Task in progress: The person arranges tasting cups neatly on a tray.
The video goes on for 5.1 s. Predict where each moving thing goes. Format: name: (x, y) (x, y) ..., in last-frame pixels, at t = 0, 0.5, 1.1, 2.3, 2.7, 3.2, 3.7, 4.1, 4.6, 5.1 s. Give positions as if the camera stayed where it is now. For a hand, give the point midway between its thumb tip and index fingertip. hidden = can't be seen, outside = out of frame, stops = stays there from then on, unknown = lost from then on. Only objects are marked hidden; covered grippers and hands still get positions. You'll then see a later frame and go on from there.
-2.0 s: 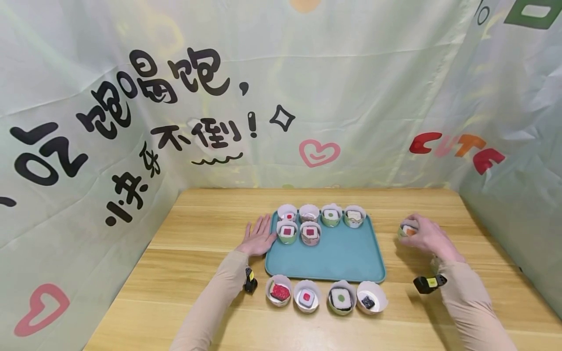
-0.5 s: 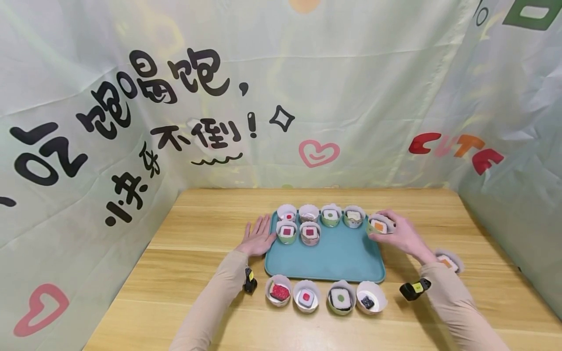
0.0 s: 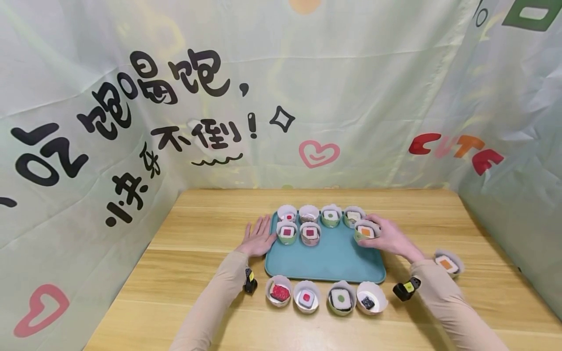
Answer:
green paper cup with orange-centered sushi: (366, 232) (358, 233) (351, 234) (341, 235) (337, 236) (336, 235) stops
right hand: (365, 232) (357, 234) (351, 234) (341, 236) stops

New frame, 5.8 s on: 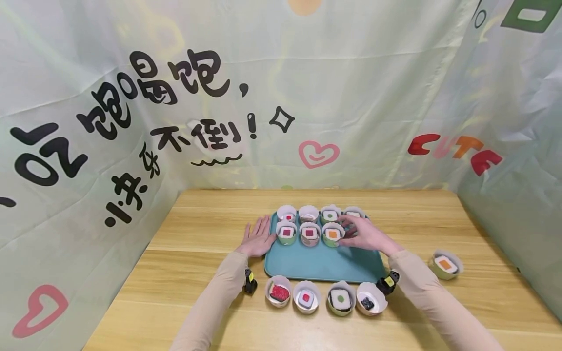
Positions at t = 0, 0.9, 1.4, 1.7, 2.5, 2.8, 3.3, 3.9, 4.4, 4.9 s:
green paper cup with orange-centered sushi: (445, 265) (445, 265) (445, 265) (445, 265) (445, 265) (445, 265) (442, 263) (441, 263) (442, 261) (443, 254)
right hand: (343, 232) (365, 225) (390, 224) (405, 227) (436, 241) (434, 250) (438, 259) (442, 264) (445, 262) (445, 251)

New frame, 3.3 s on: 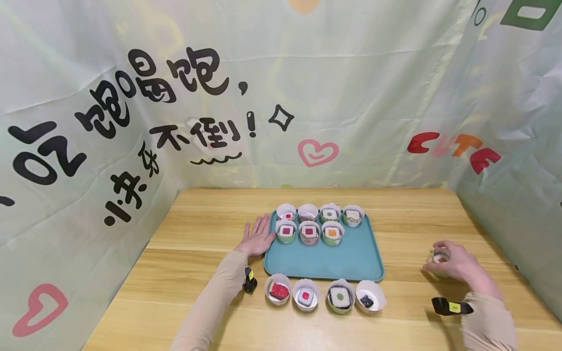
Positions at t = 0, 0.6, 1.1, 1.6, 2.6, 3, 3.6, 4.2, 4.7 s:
green paper cup with orange-centered sushi: (441, 261) (440, 261) (441, 259) (442, 252) (421, 233) (407, 230) (388, 229) (375, 230) (367, 231)
right hand: (437, 257) (441, 262) (443, 260) (444, 249) (421, 231) (409, 229) (388, 229) (375, 230) (368, 232)

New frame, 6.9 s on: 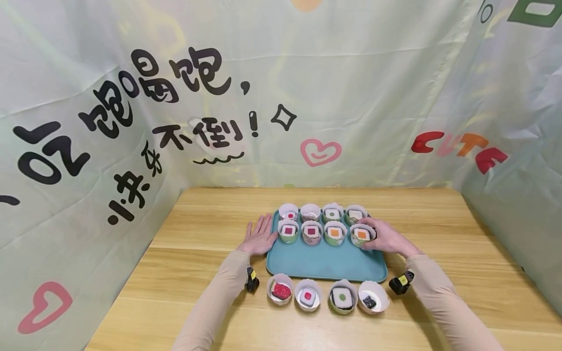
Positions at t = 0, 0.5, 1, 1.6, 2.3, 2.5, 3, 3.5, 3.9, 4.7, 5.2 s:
right hand: (364, 237) (363, 237) (363, 237) (361, 236) (361, 236) (362, 236) (365, 235) (369, 231) (375, 220) stops

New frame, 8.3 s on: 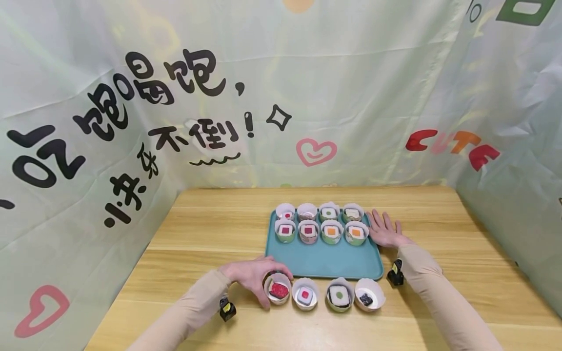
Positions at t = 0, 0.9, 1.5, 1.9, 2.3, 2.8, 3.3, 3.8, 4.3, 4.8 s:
paper cup with red roe sushi: (278, 289) (277, 285) (274, 271) (279, 262) (281, 258) (282, 256) (282, 254) stops
left hand: (285, 297) (285, 291) (284, 276) (289, 267) (291, 262) (292, 259) (289, 254) stops

